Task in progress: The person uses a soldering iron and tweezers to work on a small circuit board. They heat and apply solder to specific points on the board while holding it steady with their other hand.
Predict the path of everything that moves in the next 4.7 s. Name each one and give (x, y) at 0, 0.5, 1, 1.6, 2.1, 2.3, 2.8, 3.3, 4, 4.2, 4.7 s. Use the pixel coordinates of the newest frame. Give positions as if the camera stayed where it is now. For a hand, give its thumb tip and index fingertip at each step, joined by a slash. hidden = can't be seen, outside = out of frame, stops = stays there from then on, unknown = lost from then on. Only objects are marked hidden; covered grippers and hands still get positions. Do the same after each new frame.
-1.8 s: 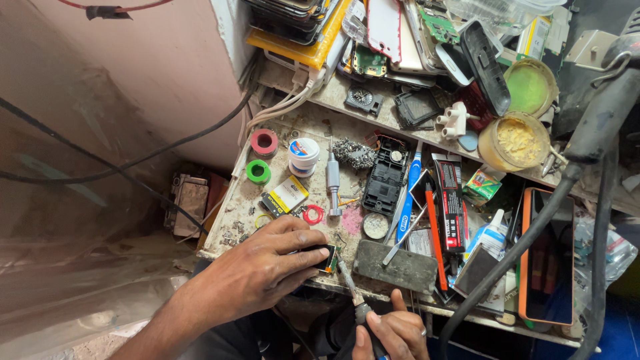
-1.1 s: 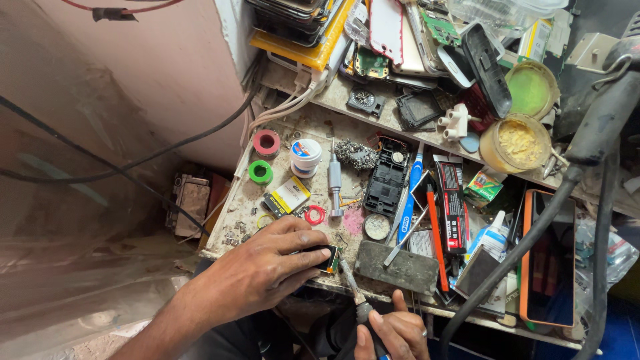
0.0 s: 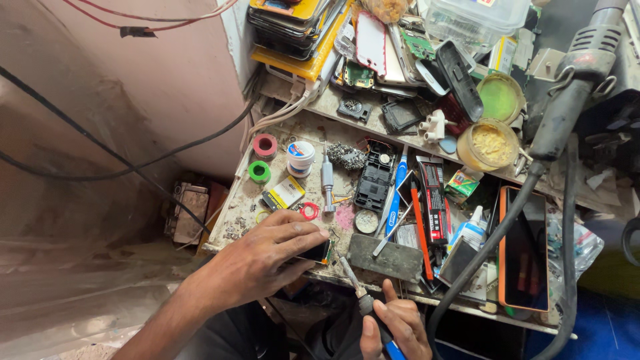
blue-handled soldering iron: (366, 304) (362, 300) (365, 303) (432, 252) (464, 254) (456, 250) (563, 271) (476, 345) (438, 318) (435, 312) (488, 289)
phone circuit board with screen: (315, 251) (309, 249) (307, 249) (308, 268) (295, 283) (254, 273) stops
orange utility knife: (422, 233) (422, 233) (422, 233) (422, 233) (422, 233) (417, 234) (471, 236) outside (373, 337) (378, 330) (413, 281)
left hand: (309, 270)/(327, 236) (302, 265)/(312, 244) (304, 266)/(313, 243) (307, 267)/(319, 238) (310, 265)/(322, 228) (348, 275)/(359, 241) (392, 284)/(384, 244) outside/(376, 337) (368, 353)/(383, 347) (369, 344)/(382, 335) (350, 280)/(350, 260)
right hand: (369, 317)/(376, 304) (364, 312)/(371, 300) (367, 314)/(375, 303) (422, 275)/(417, 263) (436, 283)/(447, 262) (432, 268)/(441, 251) (485, 278)/(523, 280) outside/(435, 341) (409, 355)/(426, 344) (418, 347)/(437, 335) (432, 308)/(465, 304)

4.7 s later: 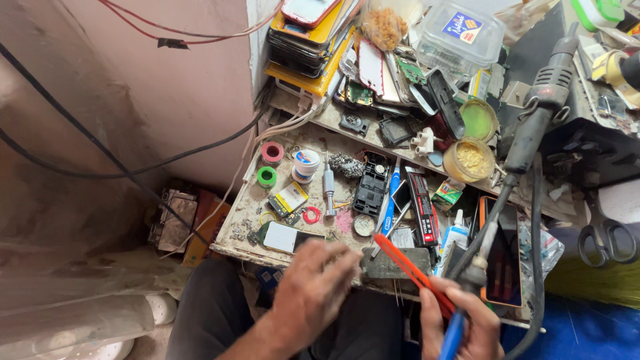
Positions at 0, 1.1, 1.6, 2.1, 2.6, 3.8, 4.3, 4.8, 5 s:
blue-handled soldering iron: (473, 277) (468, 262) (430, 290) (413, 299) (406, 299) (457, 287) (378, 310) (358, 310) (354, 310)
phone circuit board with screen: (297, 239) (306, 245) (316, 241) (310, 246) (310, 247) (314, 248) (329, 233) stops
orange utility knife: (412, 270) (408, 273) (377, 286) (365, 288) (360, 286) (417, 246) stops
left hand: (355, 272)/(356, 253) (303, 265)/(312, 233) (305, 265)/(316, 236) (307, 273)/(326, 225) (305, 267)/(322, 224) (309, 271)/(317, 248) stops
right hand: (426, 297)/(455, 291) (424, 289)/(456, 274) (395, 315)/(418, 301) (382, 316)/(398, 306) (377, 313)/(390, 309) (409, 294)/(431, 292) (393, 352)/(396, 314) (359, 324)/(373, 308) (355, 325)/(366, 309)

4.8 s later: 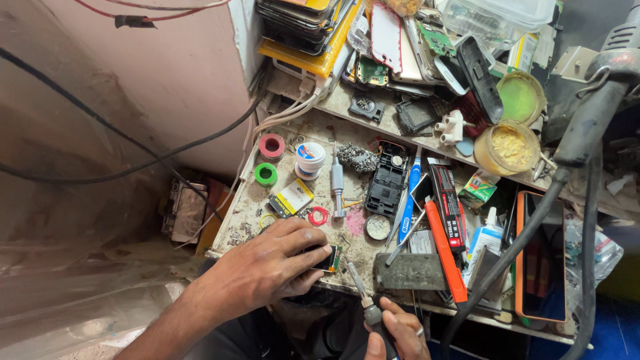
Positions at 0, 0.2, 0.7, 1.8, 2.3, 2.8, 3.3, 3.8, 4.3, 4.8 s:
right hand: (374, 330)/(390, 314) (370, 331)/(382, 315) (369, 326)/(382, 312) (371, 324)/(381, 312) (394, 326)/(398, 315) (386, 324)/(392, 314) (391, 324)/(397, 313) (374, 322)/(381, 311) (367, 323)/(377, 312) (364, 323)/(375, 313)

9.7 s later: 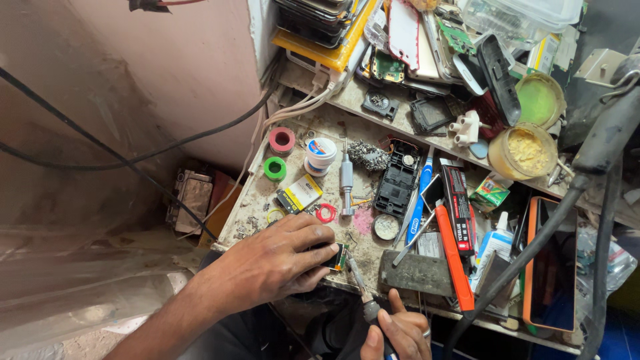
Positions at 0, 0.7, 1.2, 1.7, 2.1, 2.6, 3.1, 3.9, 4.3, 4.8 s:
blue-handled soldering iron: (372, 311) (373, 313) (371, 314) (371, 314) (370, 314) (375, 314) (385, 319) (517, 343) (471, 306) (478, 311)
phone circuit board with screen: (334, 258) (334, 258) (338, 256) (337, 257) (337, 258) (338, 258) (336, 261) (309, 242) stops
metal tweezers: (409, 211) (409, 211) (409, 211) (409, 211) (409, 211) (409, 211) (409, 211) (409, 211) (419, 195) (419, 185)
left hand: (326, 276)/(336, 250) (328, 275)/(337, 250) (330, 273)/(337, 250) (330, 275)/(338, 250) (330, 274)/(337, 250) (329, 274)/(338, 250) (327, 277)/(343, 241) (397, 204)/(386, 200) (406, 219)/(390, 215) (400, 202)/(389, 196)
right hand: (370, 324)/(381, 313) (375, 324)/(384, 314) (374, 326)/(381, 317) (372, 326)/(381, 316) (372, 325)/(381, 316) (379, 324)/(388, 314) (393, 330)/(399, 320) (464, 335)/(495, 336) (418, 295)/(451, 303) (430, 303)/(457, 309)

